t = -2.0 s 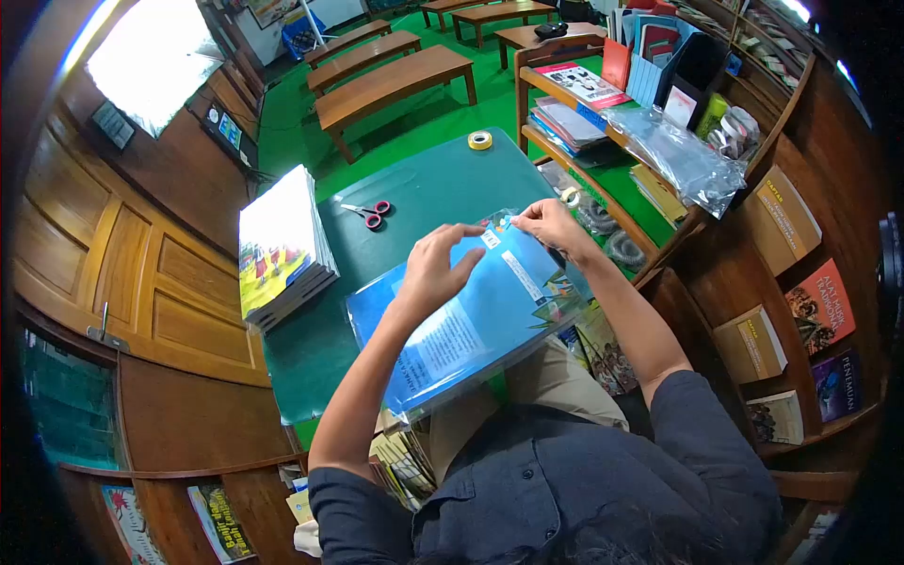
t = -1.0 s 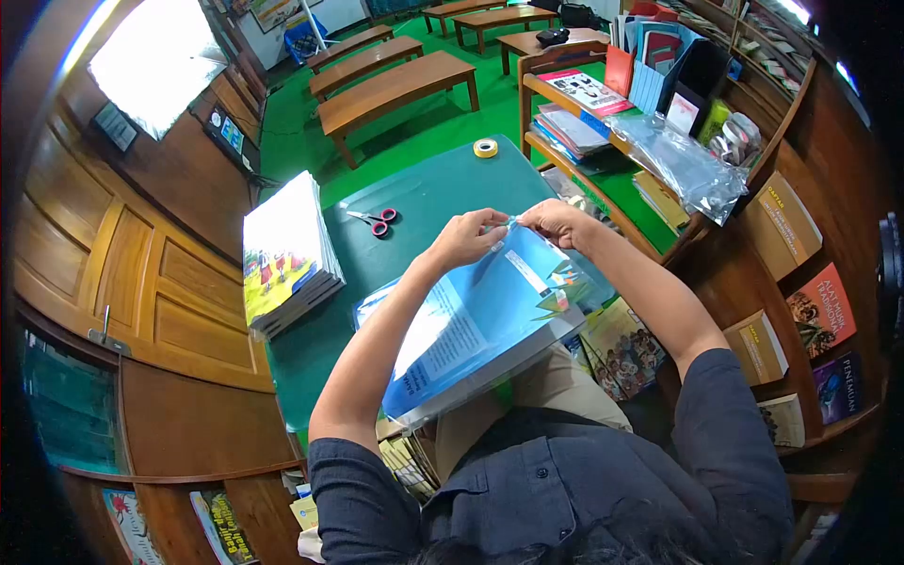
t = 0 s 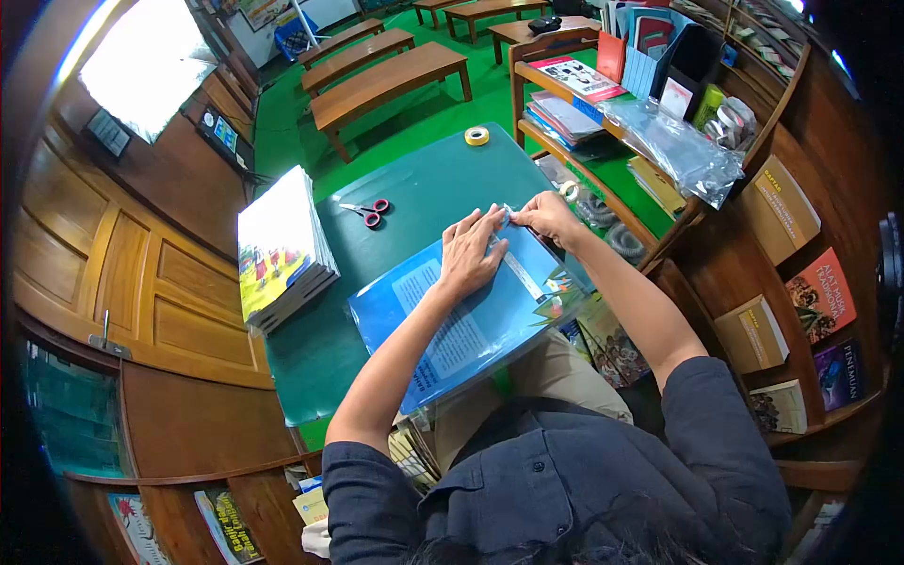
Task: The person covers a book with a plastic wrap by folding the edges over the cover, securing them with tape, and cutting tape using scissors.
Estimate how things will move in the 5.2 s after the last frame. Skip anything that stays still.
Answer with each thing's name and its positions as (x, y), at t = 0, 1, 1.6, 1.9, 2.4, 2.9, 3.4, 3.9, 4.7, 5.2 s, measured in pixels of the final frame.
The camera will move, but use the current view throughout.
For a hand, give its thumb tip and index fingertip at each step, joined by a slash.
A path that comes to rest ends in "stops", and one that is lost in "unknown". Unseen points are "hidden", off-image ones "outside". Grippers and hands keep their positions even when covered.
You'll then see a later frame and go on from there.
left hand: (503, 244)/(501, 214) (505, 234)/(508, 211) (509, 242)/(514, 220) (516, 257)/(525, 230) (520, 261)/(523, 227) (534, 277)/(542, 251) (546, 301)/(560, 277) (523, 254)/(513, 224) (550, 295)/(559, 273) (563, 327)/(575, 301)
right hand: (511, 217)/(520, 228) (517, 235)/(528, 246) (536, 243)/(556, 260) (536, 244)/(555, 258) (556, 268)/(570, 285) (567, 278)/(577, 293) (570, 276)/(579, 294) (570, 288)/(577, 300) (575, 290)/(583, 306) (579, 296)/(583, 318)

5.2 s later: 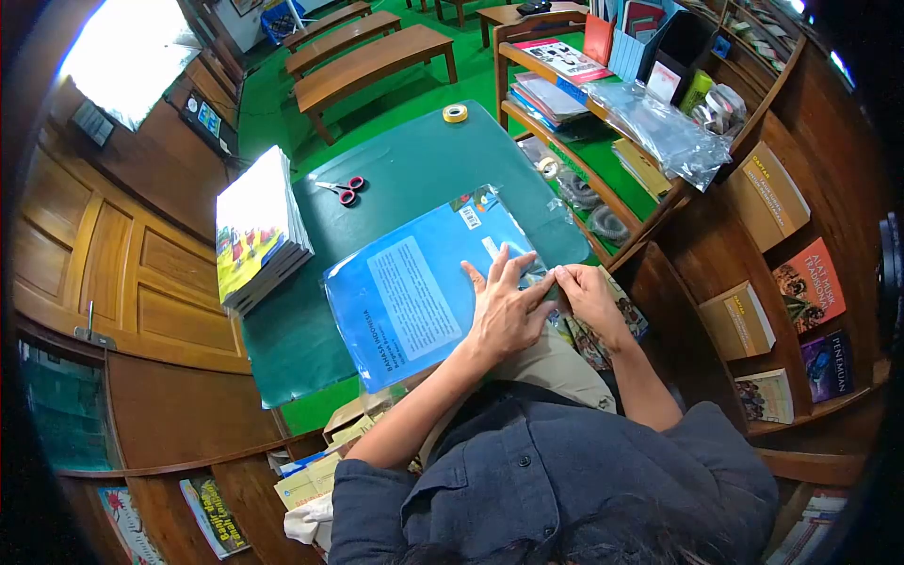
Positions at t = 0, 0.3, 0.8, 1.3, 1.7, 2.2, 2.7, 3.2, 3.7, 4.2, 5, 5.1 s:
blue book: (435, 290) (436, 288) (435, 284) (433, 279) (432, 277) (426, 268) (428, 269) (425, 260) stops
clear plastic book wrap: (439, 292) (440, 291) (440, 287) (437, 281) (436, 280) (430, 273) (432, 273) (429, 265) stops
left hand: (538, 305)/(551, 278) (539, 315)/(549, 276) (528, 308)/(539, 272) (518, 301)/(532, 268) (499, 304)/(515, 270) (483, 277)/(468, 245) (405, 210)/(397, 207) (405, 195)/(397, 197) (457, 222)/(429, 191) unknown
right hand: (556, 272)/(560, 295) (554, 270)/(557, 294) (550, 270)/(557, 288) (548, 259)/(553, 268) (546, 257)/(548, 261) (530, 244)/(533, 246) (531, 245)/(537, 249) (527, 238)/(532, 243) (533, 235)/(542, 245) (492, 187)/(504, 194) stops

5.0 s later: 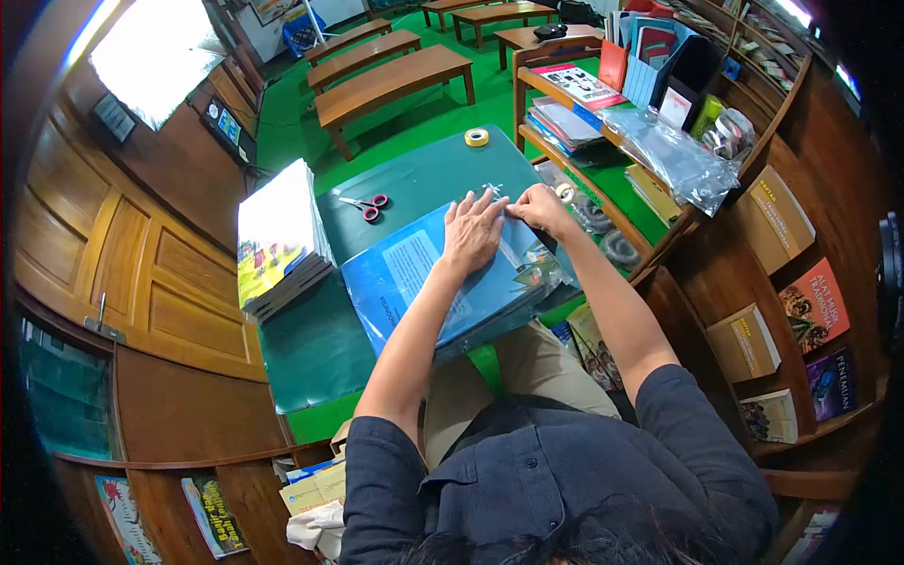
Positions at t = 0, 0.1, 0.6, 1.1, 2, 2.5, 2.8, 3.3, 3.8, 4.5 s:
left hand: (502, 222)/(503, 199) (500, 224)/(502, 203) (502, 225)/(501, 201) (521, 251)/(527, 223) (542, 279)/(544, 251) (541, 276)/(544, 248) unknown
right hand: (508, 212)/(522, 222) (508, 213)/(522, 221) (539, 252)/(557, 264) (548, 260)/(563, 275) (565, 270)/(578, 274) (492, 191)/(495, 190) (497, 193)/(498, 191) (513, 218)/(515, 216) (524, 233)/(529, 233) (548, 261)/(554, 263)

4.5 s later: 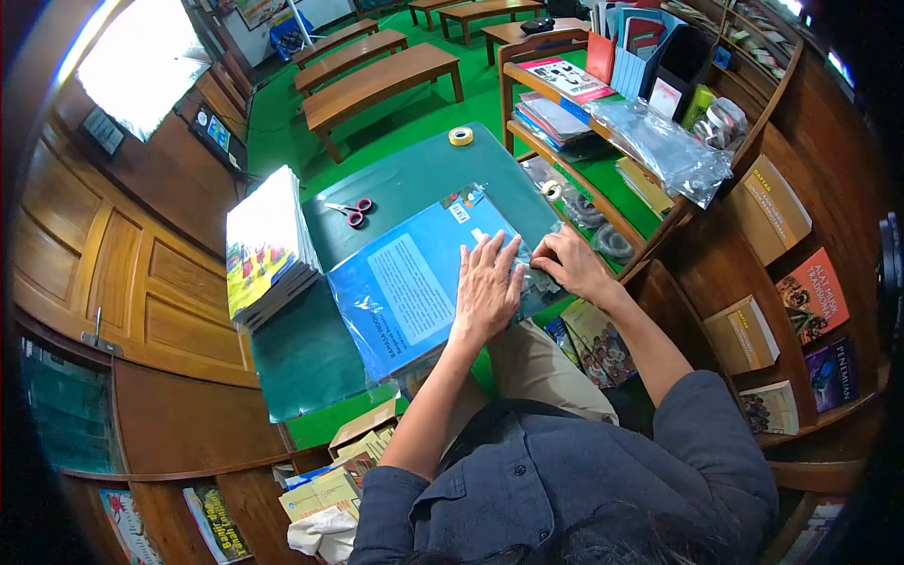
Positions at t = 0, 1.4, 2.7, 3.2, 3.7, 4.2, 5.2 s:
left hand: (521, 271)/(514, 240) (389, 331)/(363, 307) (379, 341)/(348, 319) (360, 330)/(337, 316) (342, 317)/(349, 329) (350, 348)/(361, 347) (371, 357)/(354, 344)
right hand: (535, 261)/(542, 263) (457, 241)/(451, 208) (397, 267)/(374, 240) (375, 263)/(364, 246) (374, 261)/(367, 248) (372, 309)/(363, 284) (388, 345)/(375, 344)

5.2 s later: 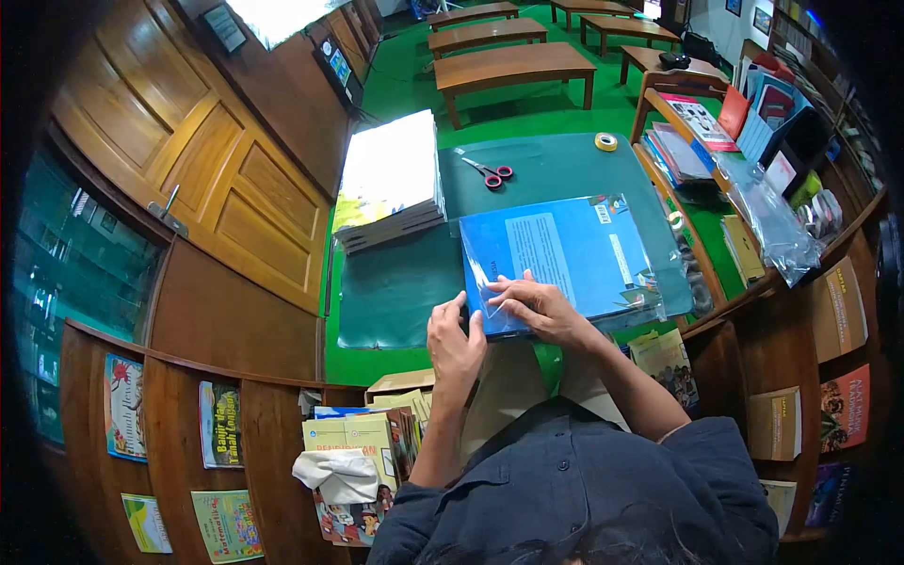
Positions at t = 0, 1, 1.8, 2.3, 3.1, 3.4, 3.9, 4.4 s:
left hand: (475, 314)/(460, 297) (486, 288)/(468, 283) (487, 302)/(492, 304) (475, 300)/(480, 305) (495, 310)/(497, 326) (491, 311)/(493, 324) (488, 306)/(493, 313) (488, 305)/(491, 311)
right hand: (503, 307)/(488, 302) (519, 300)/(508, 306) (523, 306)/(517, 306) (524, 305)/(523, 306) (517, 319)/(516, 313) (519, 321)/(520, 314) (510, 327)/(512, 314) (518, 327)/(520, 313)

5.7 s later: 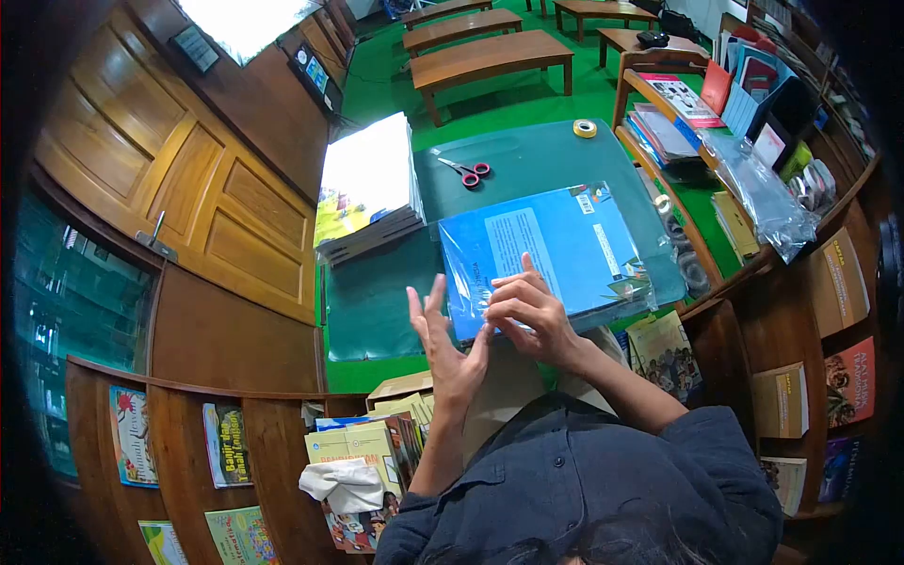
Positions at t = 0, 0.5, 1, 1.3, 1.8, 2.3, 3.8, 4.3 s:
left hand: (487, 321)/(459, 290) (488, 322)/(485, 312) (481, 313)/(482, 317) (480, 311)/(482, 317) (483, 310)/(473, 309) (503, 333)/(493, 345) (479, 316)/(480, 340) (484, 329)/(504, 348)
right hand: (491, 320)/(489, 317) (494, 326)/(495, 324) (491, 319)/(488, 324) (491, 325)/(488, 324) (495, 316)/(495, 314) (487, 318)/(489, 317) (467, 302)/(467, 301) (484, 258)/(484, 256)

